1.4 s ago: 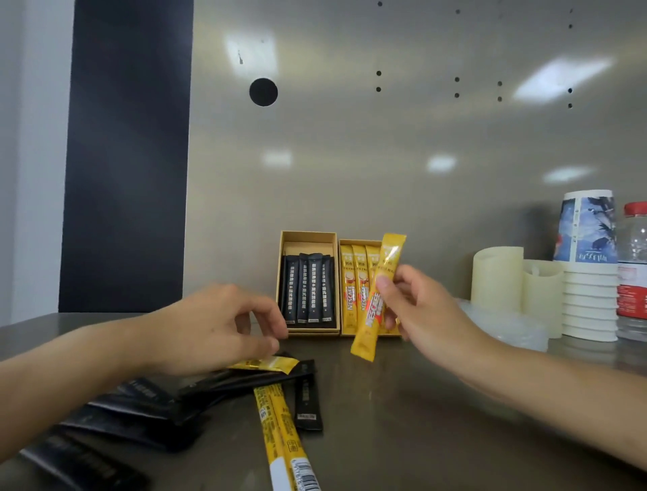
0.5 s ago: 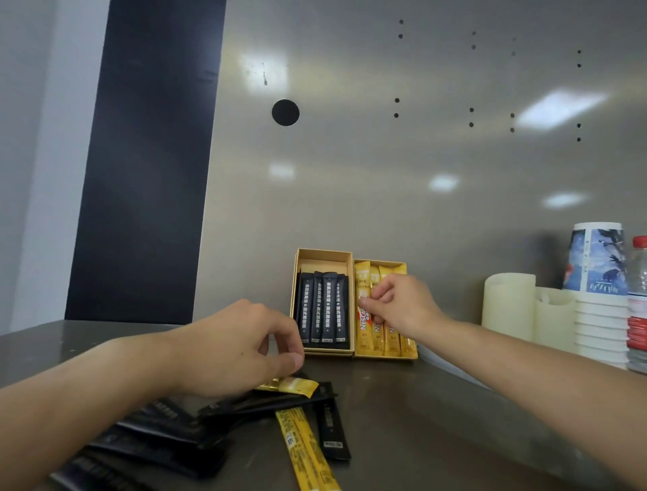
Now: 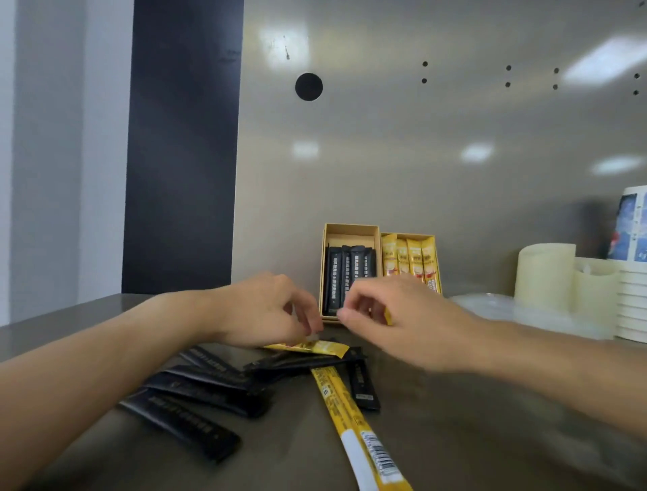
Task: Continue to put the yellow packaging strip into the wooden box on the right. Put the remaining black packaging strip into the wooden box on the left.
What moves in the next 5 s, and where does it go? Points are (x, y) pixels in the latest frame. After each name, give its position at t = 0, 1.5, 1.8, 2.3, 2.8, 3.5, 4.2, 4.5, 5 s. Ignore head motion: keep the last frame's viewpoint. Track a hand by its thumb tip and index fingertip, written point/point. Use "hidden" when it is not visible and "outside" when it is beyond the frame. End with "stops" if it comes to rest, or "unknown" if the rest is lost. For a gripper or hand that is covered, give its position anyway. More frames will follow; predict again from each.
yellow Nescafe stick packet: (308, 347) (366, 274) (387, 287) (389, 268) (415, 258) (413, 278) (409, 282) (415, 281) (415, 281)
left hand: (303, 335)/(323, 339) (354, 278)/(374, 257) (357, 319)/(391, 309) (366, 312)/(351, 315) (353, 308)/(336, 319) (314, 299)/(304, 307) (313, 304)/(302, 312) (296, 303)/(287, 311) (293, 304)/(282, 314)
right hand: (336, 310)/(346, 321) (391, 273)/(371, 318) (383, 277)/(365, 296) (383, 272)/(371, 281) (426, 242)/(416, 253) (411, 262)/(418, 252) (403, 264)/(415, 274) (386, 258)/(390, 268) (296, 362)/(284, 345)

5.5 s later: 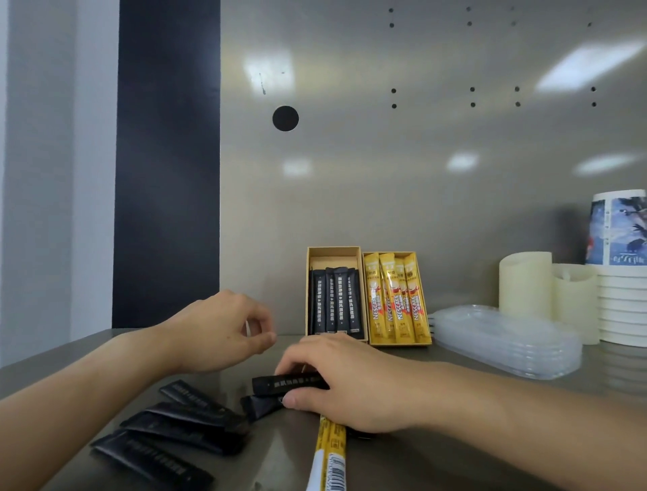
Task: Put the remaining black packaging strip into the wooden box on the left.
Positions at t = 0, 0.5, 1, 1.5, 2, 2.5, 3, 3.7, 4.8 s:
black stick packet: (266, 404) (275, 389) (314, 321) (309, 302) (309, 290) (308, 292) (335, 281) (334, 294) (339, 299)
black stick packet: (293, 383) (293, 365) (335, 315) (362, 313) (381, 290) (375, 282) (398, 265) (352, 248) (382, 329)
black stick packet: (282, 386) (282, 386) (282, 386) (282, 386) (282, 386) (282, 386) (282, 386) (292, 388) (294, 361)
left hand: (279, 333)/(271, 345) (279, 330)/(271, 342) (302, 296)/(302, 319) (276, 278)/(279, 292) (287, 302)/(288, 279) (288, 298)/(290, 284) (295, 327)/(290, 312) (302, 393)/(294, 376) (296, 370)/(286, 363)
right hand: (281, 396)/(273, 379) (279, 382)/(275, 374) (314, 327)/(318, 333) (331, 301)/(335, 322) (341, 287)/(331, 284) (340, 279)/(331, 282) (361, 264)/(358, 267) (332, 267)/(334, 256) (361, 293)/(359, 317)

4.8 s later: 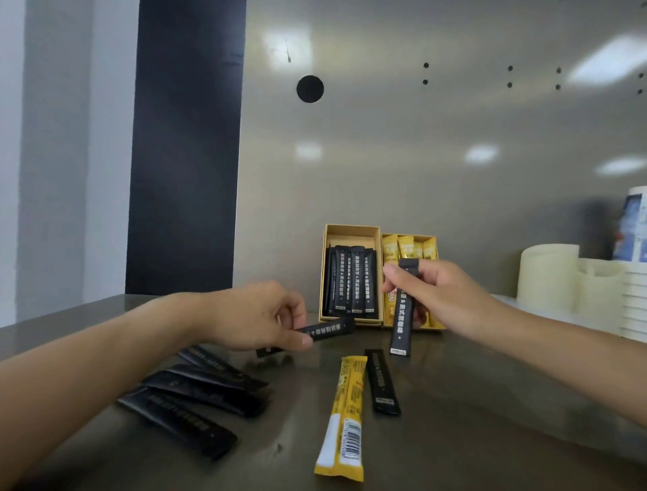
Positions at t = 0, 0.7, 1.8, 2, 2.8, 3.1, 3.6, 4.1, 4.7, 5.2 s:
black stick packet: (403, 308) (406, 371) stops
black stick packet: (308, 335) (330, 310) (353, 310) (371, 298) (392, 283) (367, 270) (366, 280) (371, 270) stops
black stick packet: (178, 421) (178, 421) (223, 381) (250, 371) (278, 261) (273, 250) (285, 259) (347, 297) (352, 298) (362, 288)
black stick packet: (204, 394) (204, 394) (241, 356) (253, 349) (255, 271) (251, 263) (256, 269) (305, 283) (308, 280) (302, 273)
left hand: (312, 343)/(301, 336) (318, 314)/(316, 312) (242, 393)/(261, 378) (275, 380)/(275, 374) (286, 239)/(283, 258) (283, 227)/(283, 248) (296, 234)/(292, 255) (345, 297)/(335, 306) (343, 279)/(335, 313) (344, 276)/(332, 305)
right hand: (383, 270)/(379, 295) (353, 320)/(347, 322) (373, 301)/(367, 308) (390, 282)/(384, 289) (391, 262)/(393, 238) (362, 247)/(364, 226) (360, 260)/(361, 232) (376, 283)/(354, 286) (386, 293)/(380, 291) (390, 282)/(384, 283)

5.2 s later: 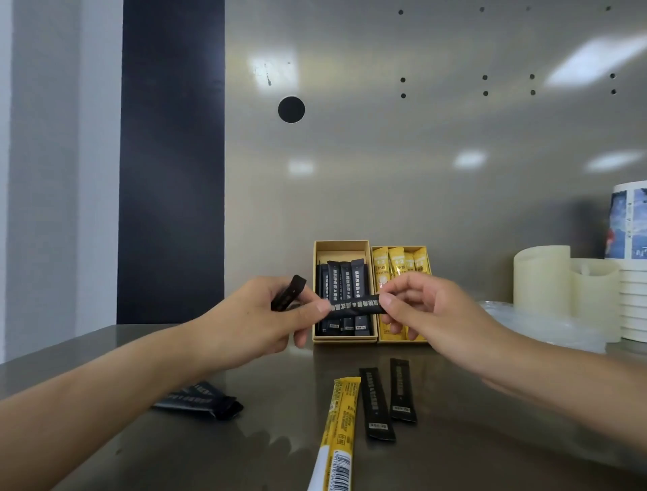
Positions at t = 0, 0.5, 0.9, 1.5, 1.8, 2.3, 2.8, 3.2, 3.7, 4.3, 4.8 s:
black stick packet: (349, 307) (356, 312) (373, 300) (345, 277) (340, 296) (344, 292) stops
black stick packet: (287, 295) (298, 314) (290, 301) (277, 285) (280, 285) (258, 323) (285, 324) (313, 305) (309, 313) (327, 303) (325, 320)
left hand: (330, 296)/(320, 327) (340, 330)/(335, 335) (324, 288)/(314, 320) (300, 264)/(297, 305) (300, 264)/(296, 306) (290, 258)/(291, 311) (302, 248)/(299, 308) (324, 262)/(334, 299) (296, 258)/(313, 284) (292, 248)/(316, 280) (309, 279)/(316, 283)
right hand: (379, 298)/(373, 299) (368, 299)/(363, 300) (378, 297)/(379, 284) (341, 259)/(347, 236) (329, 274)/(336, 253) (348, 255)/(339, 248) (331, 328)/(330, 328) (324, 342)/(323, 361) (323, 341)/(307, 351) (332, 334)/(329, 338) (332, 320)/(324, 330)

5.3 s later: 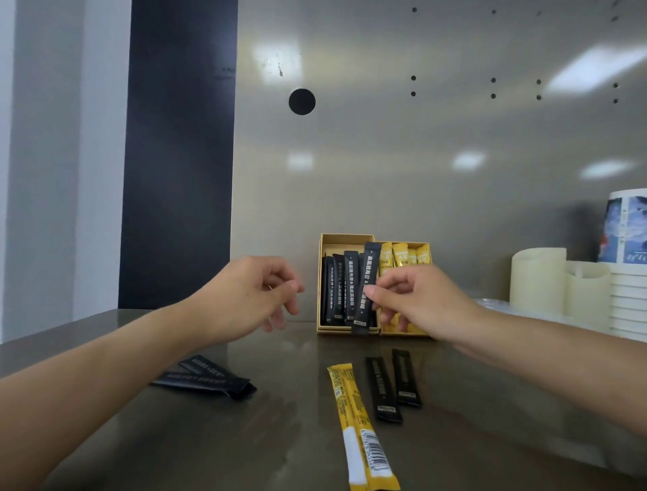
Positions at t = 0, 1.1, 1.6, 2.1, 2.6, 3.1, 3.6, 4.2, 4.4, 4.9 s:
black stick packet: (405, 378) (405, 378) (404, 382) (407, 381) (409, 379) (400, 310) (402, 309) (358, 287) stops
black stick packet: (193, 382) (193, 382) (193, 382) (193, 382) (194, 385) (255, 332) (276, 314) (282, 326) stops
black stick packet: (213, 371) (213, 371) (213, 371) (213, 371) (214, 375) (244, 324) (263, 296) (272, 306) stops
left hand: (293, 283)/(300, 293) (296, 289)/(307, 300) (315, 306)/(327, 316) (324, 318)/(330, 323) (191, 405)/(230, 384) (275, 317)/(261, 330) (280, 303)/(266, 313) (288, 314)/(279, 321) stops
right hand: (365, 288)/(368, 300) (358, 293)/(372, 310) (386, 365)/(392, 357) (388, 369)/(396, 356) (390, 375)/(402, 348) (393, 287)/(404, 263) (397, 285)/(400, 260) (353, 269)/(355, 246) (352, 275)/(359, 243) (352, 279)/(360, 243)

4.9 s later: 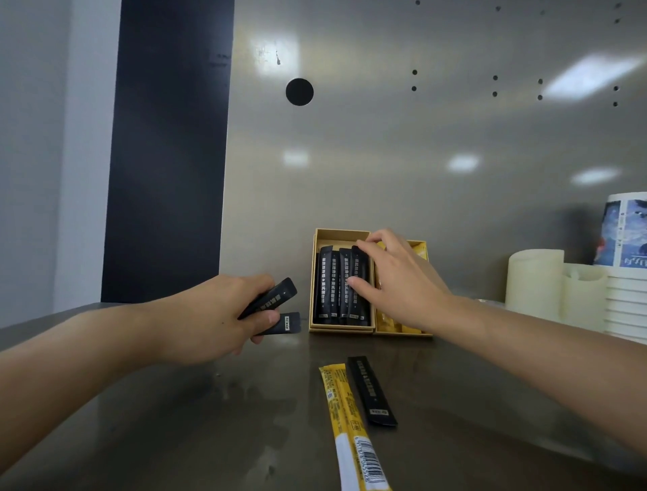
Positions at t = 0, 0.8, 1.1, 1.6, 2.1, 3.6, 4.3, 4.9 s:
black stick packet: (358, 285) (359, 267) (359, 267) hidden hidden hidden hidden hidden
black stick packet: (276, 324) (311, 292) (311, 315) (378, 286) (374, 297) (317, 279) (324, 282) (319, 261)
black stick packet: (264, 302) (275, 272) (269, 285) (263, 280) (269, 293) (275, 313) (277, 312) (293, 288)
left hand: (282, 311)/(273, 317) (290, 279)/(289, 294) (291, 288)/(294, 296) (301, 268)/(282, 271) (290, 285)/(280, 283) (294, 306)/(285, 301) (298, 305)/(290, 302) (303, 291)/(302, 259)
right hand: (347, 275)/(356, 238) (347, 279)/(343, 295) (329, 309)/(319, 310) (368, 273)/(363, 288) (370, 289)/(377, 291) (317, 276)/(322, 248) (322, 285)/(321, 269) (312, 275)/(315, 289)

